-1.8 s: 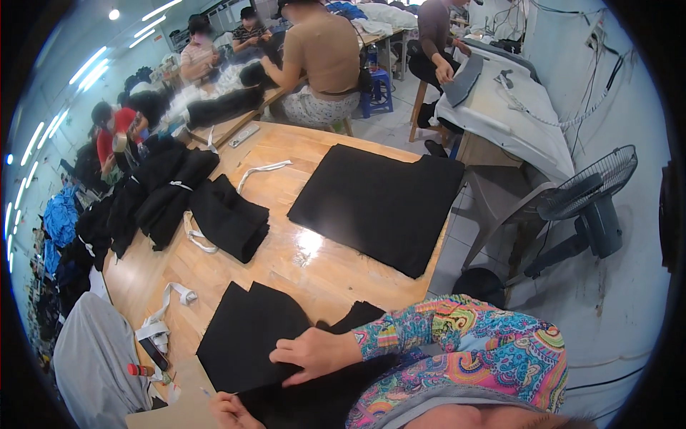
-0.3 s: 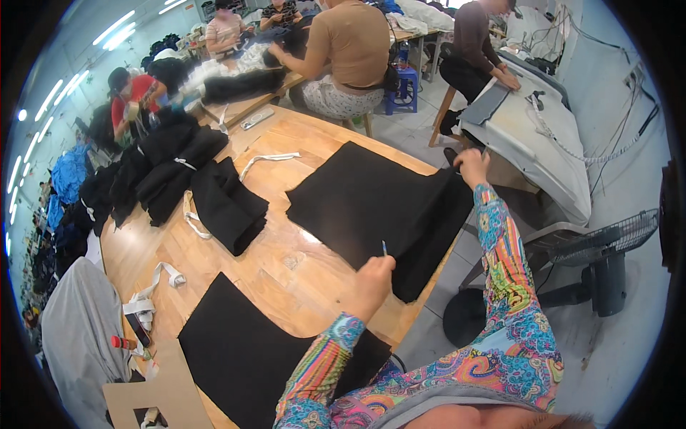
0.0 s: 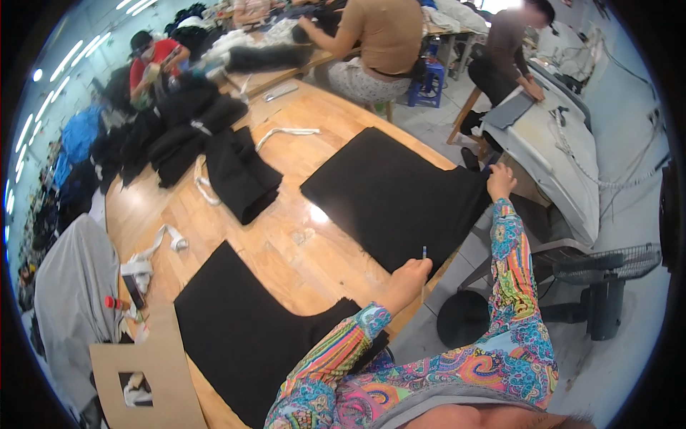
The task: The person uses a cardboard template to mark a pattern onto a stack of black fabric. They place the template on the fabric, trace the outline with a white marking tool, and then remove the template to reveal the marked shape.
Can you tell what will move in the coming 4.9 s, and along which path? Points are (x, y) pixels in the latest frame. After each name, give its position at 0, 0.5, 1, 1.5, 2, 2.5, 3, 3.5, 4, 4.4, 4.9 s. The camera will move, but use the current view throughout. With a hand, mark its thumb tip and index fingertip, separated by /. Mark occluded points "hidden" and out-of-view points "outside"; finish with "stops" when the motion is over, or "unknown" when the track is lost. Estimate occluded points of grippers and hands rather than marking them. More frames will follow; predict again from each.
stack of black fabric panels: (244, 335) (244, 335) (244, 335) (244, 335) (244, 335) (244, 335) (244, 335) (244, 335) (244, 335) (244, 335) (209, 379)
thin white marking pen: (424, 255) (318, 322) (210, 394) (210, 399) (218, 400) (225, 402) (224, 402) (289, 390) (366, 333) (359, 327) (374, 336)
left hand: (425, 275)/(424, 273) (324, 311)/(316, 306) (220, 385)/(220, 388) (219, 390)/(221, 395) (224, 390)/(227, 394) (226, 390)/(229, 394) (226, 390)/(228, 395) (296, 379)/(288, 379) (368, 350)/(367, 345) (366, 335)/(363, 332) (378, 337)/(370, 325)
right hand: (492, 176)/(489, 169) (358, 203)/(360, 185) (327, 196)/(332, 186) (329, 177)/(331, 177) (329, 179)/(332, 180) (328, 179)/(331, 180) (327, 173)/(330, 173) (288, 250)/(286, 242) (339, 272)/(341, 266) (356, 259)/(356, 257) (233, 284)/(225, 266)

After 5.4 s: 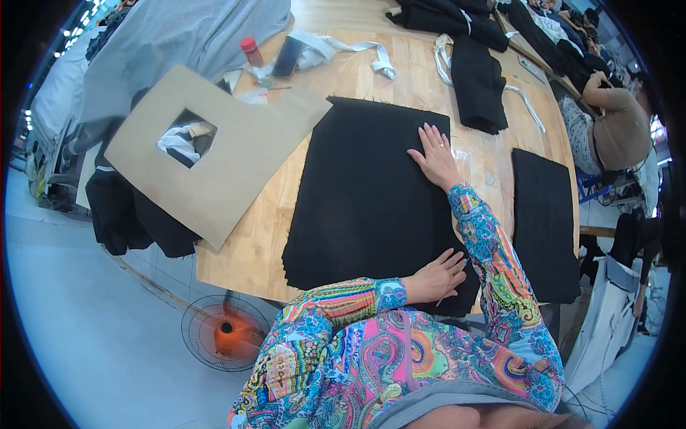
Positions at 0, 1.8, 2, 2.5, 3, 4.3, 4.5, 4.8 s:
stack of black fabric panels: (375, 204) (386, 192) stops
cardboard template with pocket cutout: (204, 149) (202, 152) (202, 152) (152, 122) (380, 174) (385, 189) (386, 189) (390, 193)
thin white marking pen: (447, 290) (173, 224) (170, 223) hidden hidden (314, 215) (314, 215) (313, 221)
left hand: (454, 293)/(458, 276) (186, 209)/(172, 215) (177, 206)/(167, 213) (131, 221)/(123, 239) (270, 212)/(251, 216) (330, 209)/(321, 207) (331, 209)/(322, 206) (330, 219)/(321, 216)
right hand: (412, 149)/(424, 129) (378, 206)/(385, 172) (359, 250)/(356, 209) (390, 201)/(406, 143) (486, 31)/outside unknown

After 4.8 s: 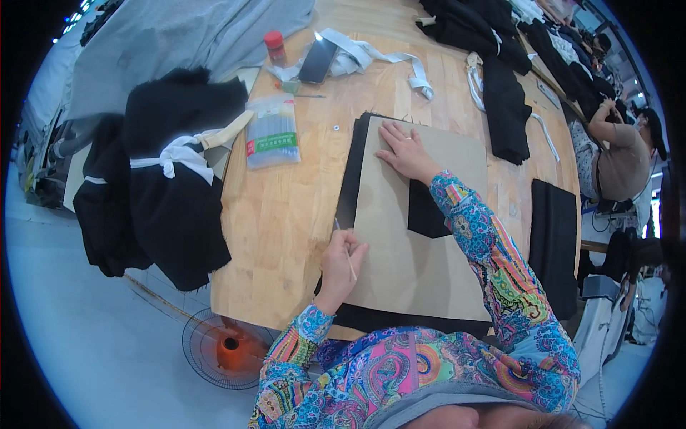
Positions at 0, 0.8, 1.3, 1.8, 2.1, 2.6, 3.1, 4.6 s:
thin white marking pen: (345, 250) (333, 298) (332, 299) (330, 297) (328, 295) (341, 286) (371, 215) (429, 180)
left hand: (363, 248)/(354, 245) (344, 288)/(334, 290) (343, 288)/(333, 289) (341, 288)/(331, 289) (340, 287)/(329, 289) (349, 274)/(341, 266) (379, 225)/(375, 213) (442, 183)/(436, 181)
right hand: (378, 155)/(383, 129) (380, 178)/(385, 125) unknown

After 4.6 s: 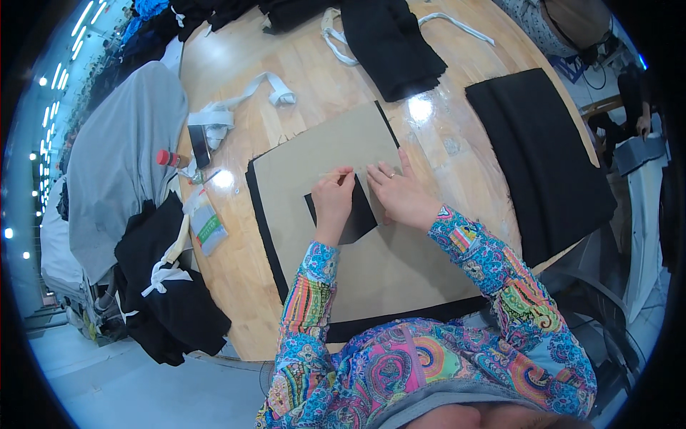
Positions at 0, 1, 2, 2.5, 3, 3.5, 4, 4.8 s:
thin white marking pen: (337, 178) (290, 201) (286, 202) (287, 202) (292, 200) (307, 253) (334, 250) (307, 253)
left hand: (350, 173)/(348, 171) (302, 195)/(301, 194) (298, 195)/(298, 194) (299, 196)/(298, 194) (304, 201)/(303, 199) (320, 245)/(319, 241) (346, 244)/(345, 240) (319, 246)/(318, 242)

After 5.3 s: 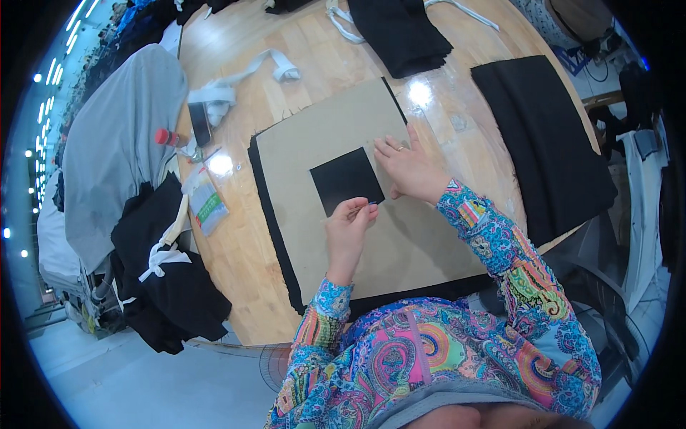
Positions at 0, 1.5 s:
thin white marking pen: (357, 209) (341, 223)
left hand: (366, 205)/(367, 202) (351, 218)/(349, 216)

